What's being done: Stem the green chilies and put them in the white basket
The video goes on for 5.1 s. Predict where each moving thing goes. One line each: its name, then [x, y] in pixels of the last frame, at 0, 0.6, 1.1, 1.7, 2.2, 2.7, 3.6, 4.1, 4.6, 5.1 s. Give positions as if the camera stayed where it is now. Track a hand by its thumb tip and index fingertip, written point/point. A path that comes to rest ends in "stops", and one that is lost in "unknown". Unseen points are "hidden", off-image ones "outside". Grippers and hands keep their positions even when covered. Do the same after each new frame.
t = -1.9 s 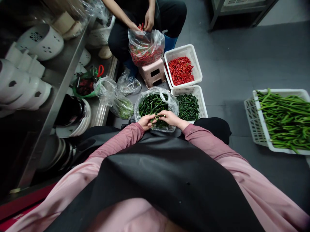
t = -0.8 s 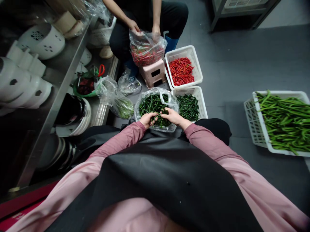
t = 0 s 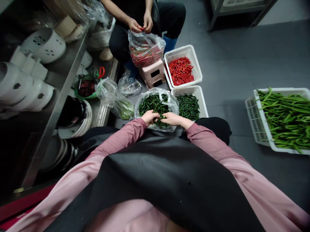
handful of green chilies: [162, 117] [164, 117] [166, 116] [166, 115] [165, 116] [168, 117] [165, 118] [167, 117] stops
left hand: [160, 115]/[157, 115] [154, 105]/[154, 108] [160, 111]/[160, 112] [161, 112]/[160, 113] [161, 113]/[159, 116] [163, 118]/[163, 119] [164, 116]/[161, 119] [164, 123]/[161, 123] [165, 126]/[162, 126] [165, 119]/[164, 120]
right hand: [161, 120]/[164, 121] [159, 116]/[158, 119] [162, 112]/[163, 114] [162, 116]/[162, 117] [162, 120]/[160, 120] [163, 112]/[163, 113] [160, 112]/[163, 115] [161, 111]/[166, 115] [163, 110]/[164, 112] [163, 109]/[165, 111]

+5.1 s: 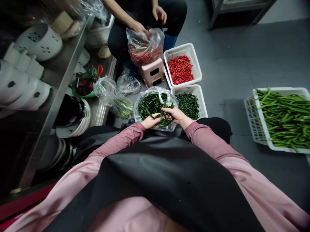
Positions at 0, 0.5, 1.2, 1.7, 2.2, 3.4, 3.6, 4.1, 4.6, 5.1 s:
handful of green chilies: [168, 115] [171, 114] [164, 114] [171, 104] [168, 107] [160, 114] [163, 113] [168, 112] [163, 111] [165, 113]
left hand: [164, 118]/[163, 119] [163, 122]/[163, 122] [165, 117]/[163, 121] [161, 120]/[160, 122] [165, 112]/[162, 117] [160, 123]/[155, 124] [158, 122]/[152, 122] [155, 117]/[157, 114] [160, 118]/[160, 115] [158, 116]/[155, 113]
right hand: [162, 108]/[165, 110] [166, 108]/[170, 110] [163, 116]/[157, 114] [172, 100]/[168, 100] [168, 103]/[165, 103] [158, 110]/[161, 112] [157, 108]/[161, 114] [163, 107]/[164, 108] [159, 111]/[160, 111] [160, 112]/[163, 114]

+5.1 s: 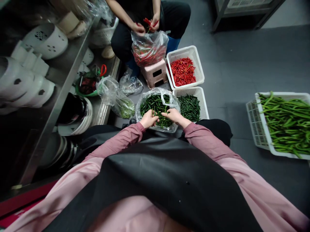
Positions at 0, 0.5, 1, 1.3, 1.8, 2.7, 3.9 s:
handful of green chilies: [167, 114] [171, 106] [165, 119] [166, 121] [171, 117] [172, 114] [168, 115]
left hand: [159, 117]/[157, 114] [158, 112]/[155, 113] [159, 111]/[159, 113] [158, 114]/[156, 114] [155, 118]/[155, 117] [159, 119]/[155, 120] [154, 120]/[156, 119]
right hand: [161, 113]/[165, 115] [165, 106]/[166, 106] [159, 114]/[162, 115] [160, 116]/[161, 117] [165, 111]/[170, 110] [168, 106]/[169, 108] [164, 116]/[164, 117]

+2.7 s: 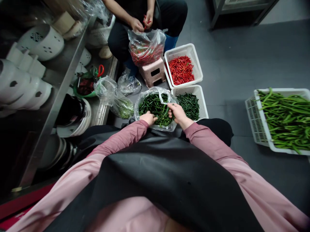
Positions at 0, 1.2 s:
right hand: [166, 105]/[168, 107] [163, 115]/[163, 116]

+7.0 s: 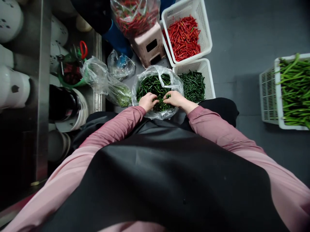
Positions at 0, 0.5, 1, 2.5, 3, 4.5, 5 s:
left hand: [159, 101]/[158, 100] [160, 107]/[159, 109] [160, 95]/[159, 96] [159, 100]/[157, 107] [158, 97]/[158, 91] [155, 99]/[159, 94] [158, 101]/[159, 100]
right hand: [163, 103]/[164, 100] [165, 89]/[166, 91] [166, 98]/[168, 96] [161, 114]/[163, 112] [165, 105]/[167, 106] [167, 106]/[166, 104] [167, 104]/[167, 103]

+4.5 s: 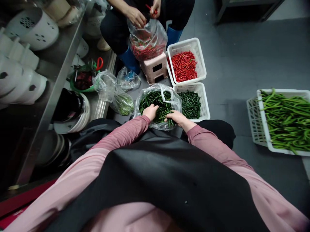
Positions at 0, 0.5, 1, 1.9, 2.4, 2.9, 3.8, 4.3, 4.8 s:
left hand: [155, 111]/[159, 107] [157, 113]/[159, 112] [163, 119]/[161, 118] [160, 108]/[155, 112] [161, 111]/[159, 112] [148, 116]/[149, 117] [161, 115]/[161, 115] [163, 118]/[161, 124] [159, 113]/[158, 112]
right hand: [166, 118]/[165, 117] [166, 116]/[166, 115] [163, 112]/[164, 113] [162, 114]/[161, 114] [168, 111]/[169, 109] [194, 86]/[193, 86] [162, 109]/[163, 110] [163, 115]/[161, 116] [170, 107]/[167, 109]

